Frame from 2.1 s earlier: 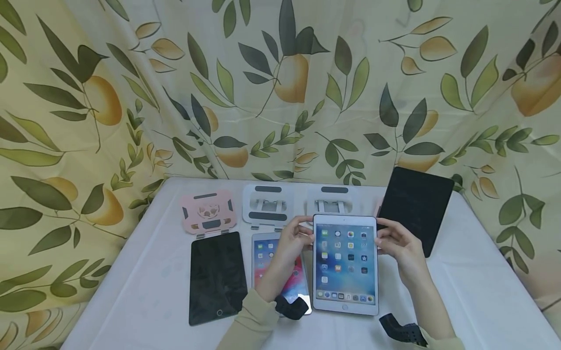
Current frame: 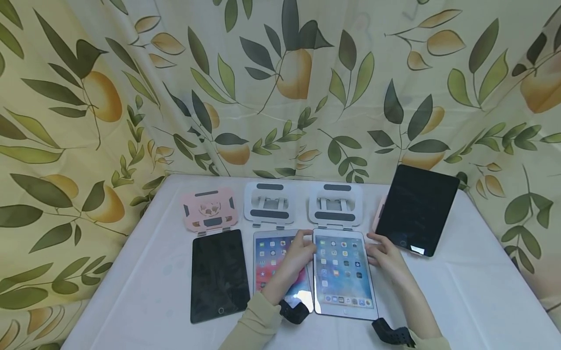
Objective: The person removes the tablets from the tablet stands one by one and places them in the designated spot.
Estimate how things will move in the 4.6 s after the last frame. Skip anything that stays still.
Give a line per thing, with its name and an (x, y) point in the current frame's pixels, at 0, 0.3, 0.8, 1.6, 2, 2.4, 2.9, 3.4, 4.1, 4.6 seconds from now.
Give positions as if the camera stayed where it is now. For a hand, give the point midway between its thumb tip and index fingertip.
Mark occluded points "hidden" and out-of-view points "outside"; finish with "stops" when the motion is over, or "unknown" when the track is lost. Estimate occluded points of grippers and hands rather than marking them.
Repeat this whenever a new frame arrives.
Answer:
left hand: (325, 240) (326, 241) (327, 242) (346, 234) (361, 229) (370, 224) (377, 207) (385, 185) (396, 174) (400, 171)
right hand: (376, 239) (376, 240) (376, 244) (399, 245) (412, 245) (424, 242) (442, 231) (456, 214) (464, 198) (468, 197)

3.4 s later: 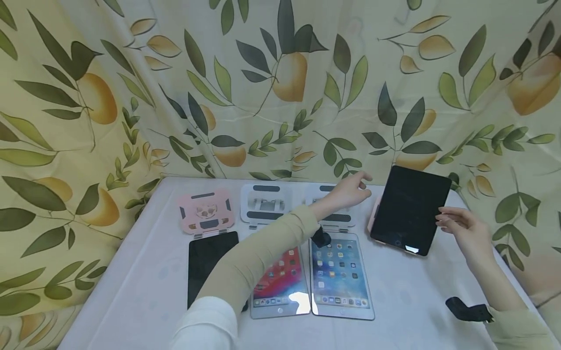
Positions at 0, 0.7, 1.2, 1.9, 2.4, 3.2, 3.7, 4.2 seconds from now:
black tablet: (410, 209) (410, 209) (410, 209) (410, 209) (411, 209) (415, 209) (424, 211) (427, 227)
left hand: (380, 185) (391, 174) (394, 172) (397, 175) (400, 174) (401, 175) (409, 178) (411, 192)
right hand: (449, 213) (456, 197) (460, 197) (456, 196) (459, 196) (464, 196) (473, 198) (477, 212)

